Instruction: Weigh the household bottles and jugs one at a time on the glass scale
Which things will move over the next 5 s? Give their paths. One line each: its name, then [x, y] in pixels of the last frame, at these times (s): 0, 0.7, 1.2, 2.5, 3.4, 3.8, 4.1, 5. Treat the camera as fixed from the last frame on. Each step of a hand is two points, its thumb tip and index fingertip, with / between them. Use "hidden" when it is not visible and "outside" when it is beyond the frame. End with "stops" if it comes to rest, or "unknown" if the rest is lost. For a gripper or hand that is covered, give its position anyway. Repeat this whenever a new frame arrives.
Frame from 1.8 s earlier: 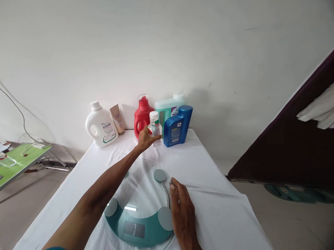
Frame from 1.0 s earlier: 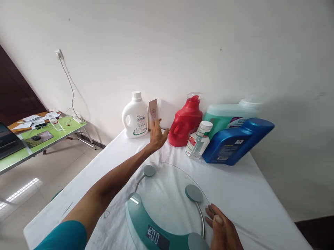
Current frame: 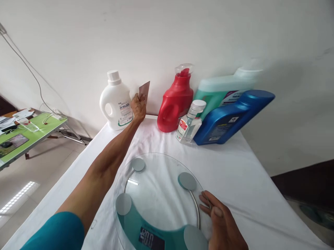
beige conditioner tube: [142, 99] [154, 159] [161, 170] [164, 162] stops
left hand: [142, 96]/[142, 100] [151, 151]/[151, 151] [161, 192]/[161, 166] [113, 163]/[126, 162] [117, 160]/[126, 162] [121, 162]/[126, 163] [123, 163]/[126, 163] [124, 164]/[127, 161]
right hand: [217, 204]/[203, 194] [216, 208]/[199, 194] [215, 208]/[198, 197] [213, 205]/[197, 194] [212, 207]/[197, 199] [213, 207]/[198, 198] [212, 204]/[197, 197] [212, 205]/[197, 202]

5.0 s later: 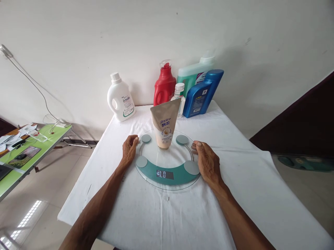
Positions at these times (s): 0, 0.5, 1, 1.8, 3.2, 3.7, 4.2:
beige conditioner tube: [165, 124] [165, 124] [160, 124] [194, 98] [199, 100] stops
white detergent jug: [121, 99] [121, 99] [121, 99] [121, 99] [121, 99] [118, 100] [135, 109]
left hand: [138, 137]/[138, 138] [139, 133]/[138, 132] [170, 145]/[164, 139] [204, 116]/[194, 112] [119, 96]/[115, 102] [116, 97]/[112, 104] [123, 107]/[116, 120]
right hand: [199, 141]/[192, 147] [200, 141]/[193, 147] [202, 141]/[193, 148] [207, 140]/[194, 144] [206, 145]/[197, 147] [204, 143]/[194, 147] [200, 140]/[190, 145]

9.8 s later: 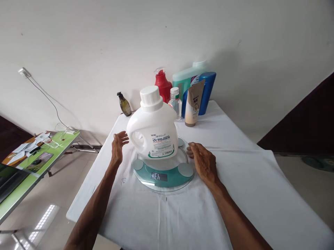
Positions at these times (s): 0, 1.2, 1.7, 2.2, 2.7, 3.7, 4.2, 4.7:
white detergent jug: [153, 130] [154, 127] [155, 122] [223, 93] [224, 103] [216, 102] stops
left hand: [115, 133]/[127, 132] [129, 125]/[138, 129] [137, 113]/[132, 127] [198, 77]/[192, 96] [216, 87]/[202, 105] [142, 120]/[136, 118] [130, 106]/[124, 107] [129, 106]/[125, 107]

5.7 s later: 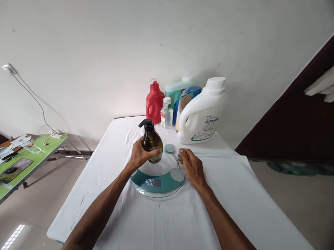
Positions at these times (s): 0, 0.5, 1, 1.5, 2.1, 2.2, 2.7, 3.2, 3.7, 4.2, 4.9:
left hand: [161, 149]/[153, 144] [161, 153]/[153, 144] [119, 139]/[127, 140] [120, 140]/[129, 139] [121, 140]/[130, 140] [121, 140]/[130, 140] [122, 141]/[130, 140] [122, 141]/[131, 140] [122, 141]/[131, 141] [122, 141]/[129, 140] [162, 150]/[150, 144]

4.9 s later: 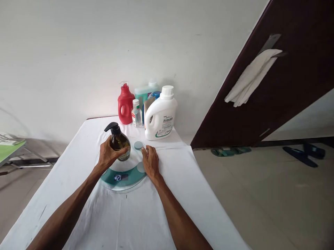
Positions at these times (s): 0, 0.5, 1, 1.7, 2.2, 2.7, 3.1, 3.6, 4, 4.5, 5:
dark olive pump bottle: [120, 143] [131, 120] [134, 120] [137, 121] stops
red detergent jug: [126, 105] [126, 105] [126, 105] [126, 105] [126, 105] [116, 104] [105, 103] [112, 130] [117, 136] stops
left hand: [128, 146]/[119, 142] [141, 124]/[130, 119] unknown
right hand: [144, 146]/[143, 148] [144, 150]/[146, 150] [147, 149]/[148, 151] [148, 149]/[149, 151] [150, 148]/[151, 151] unknown

